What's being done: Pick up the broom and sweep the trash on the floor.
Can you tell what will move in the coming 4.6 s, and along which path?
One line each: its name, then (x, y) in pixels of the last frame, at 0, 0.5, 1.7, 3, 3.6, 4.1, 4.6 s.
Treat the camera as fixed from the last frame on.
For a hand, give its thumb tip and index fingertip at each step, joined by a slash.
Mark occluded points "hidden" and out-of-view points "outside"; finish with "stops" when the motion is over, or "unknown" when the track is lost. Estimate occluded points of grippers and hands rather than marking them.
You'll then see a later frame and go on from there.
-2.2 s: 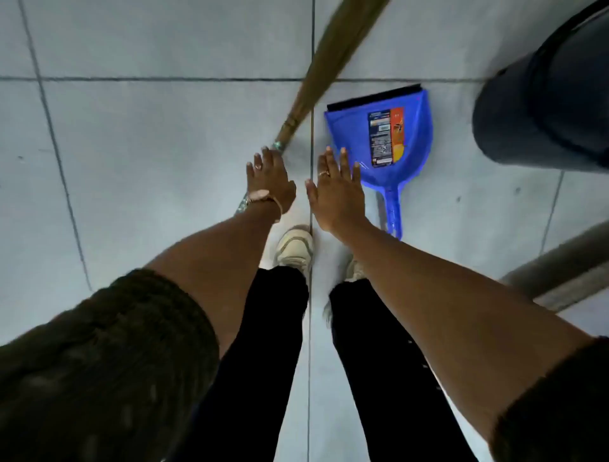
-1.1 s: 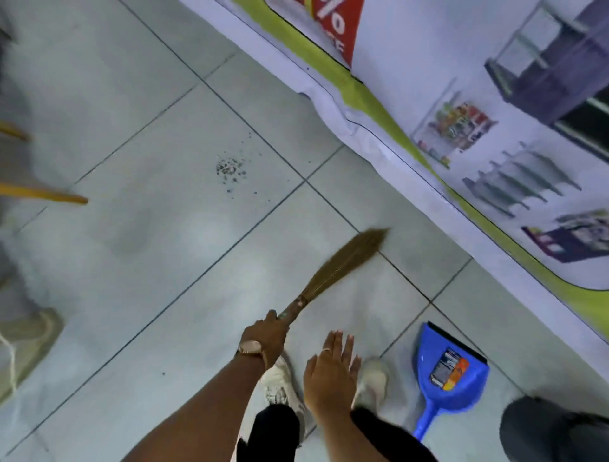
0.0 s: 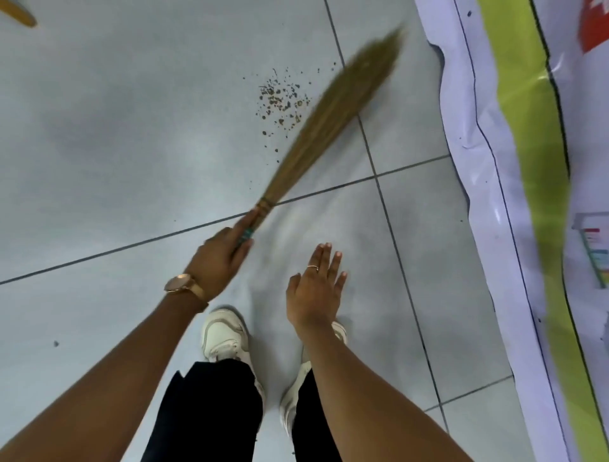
brown grass broom: (295, 164) (360, 140) (219, 69) (221, 199) (266, 166) (255, 172) (246, 177)
pile of brown trash crumbs: (282, 101) (282, 101) (282, 101) (282, 101) (323, 129) stops
left hand: (251, 241)/(254, 207) (328, 189)/(330, 165) (196, 128)/(199, 97) (214, 291)/(202, 252) (236, 241)/(226, 211) unknown
right hand: (301, 271)/(325, 243) (335, 250)/(363, 226) (289, 216)/(310, 187) (276, 286)/(296, 248) (279, 278)/(302, 239) unknown

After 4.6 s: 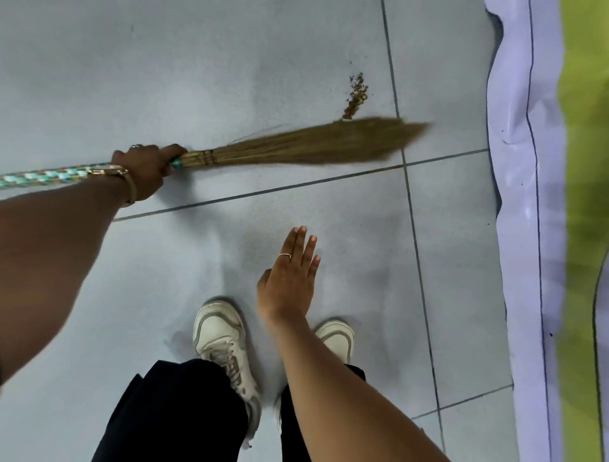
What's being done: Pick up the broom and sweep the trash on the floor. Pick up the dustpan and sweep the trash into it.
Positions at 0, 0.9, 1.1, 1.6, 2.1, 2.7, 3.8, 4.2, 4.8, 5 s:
brown grass broom: (262, 151) (335, 185) (414, 292) outside outside (448, 428) (239, 12) (261, 73) outside outside
blue plastic dustpan: outside outside outside outside outside (396, 445) (337, 133) (360, 120) (351, 142) (347, 142)
pile of brown trash crumbs: (356, 97) (339, 57) (339, 57) (339, 57) (339, 57) (339, 57) (339, 57) (339, 92) (338, 140) (334, 143)
left hand: (164, 161)/(182, 148) (243, 268)/(245, 238) (322, 371)/(314, 336) outside/(361, 453) outside (369, 430)/(380, 406) (175, 52)/(192, 25) (163, 86)/(203, 67) (145, 39)/(164, 4) (153, 43)/(156, 13)
right hand: (276, 265)/(300, 226) (327, 343)/(367, 295) (368, 436)/(418, 395) outside outside outside (341, 187)/(353, 181) (388, 175)/(393, 166) (366, 205)/(374, 197) (362, 206)/(369, 199)

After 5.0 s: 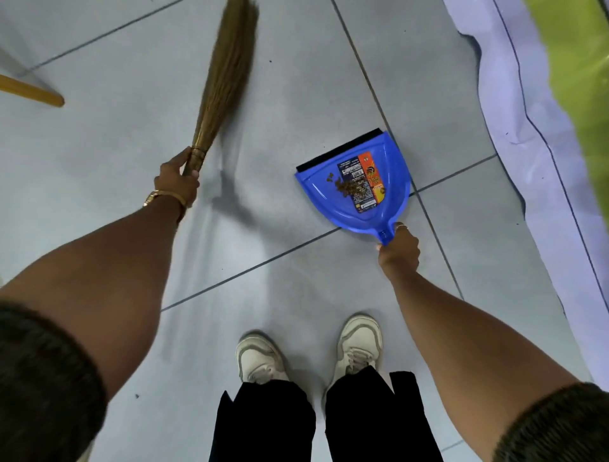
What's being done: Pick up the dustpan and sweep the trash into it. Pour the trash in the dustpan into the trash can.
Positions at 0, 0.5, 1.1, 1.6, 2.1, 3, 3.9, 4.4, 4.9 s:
brown grass broom: (211, 112) (262, 183) (272, 193) (362, 190) hidden hidden outside outside outside
blue plastic dustpan: (359, 184) (357, 173) (364, 188) (435, 261) outside outside outside outside outside
pile of brown trash crumbs: (347, 187) (347, 180) (350, 189) (408, 256) outside outside hidden hidden hidden
left hand: (193, 171)/(189, 147) (219, 241)/(225, 214) (217, 273)/(220, 241) (279, 333)/(266, 248) unknown
right hand: (384, 246)/(389, 238) (401, 228)/(402, 215) (401, 252)/(405, 233) (500, 427)/(507, 396) unknown

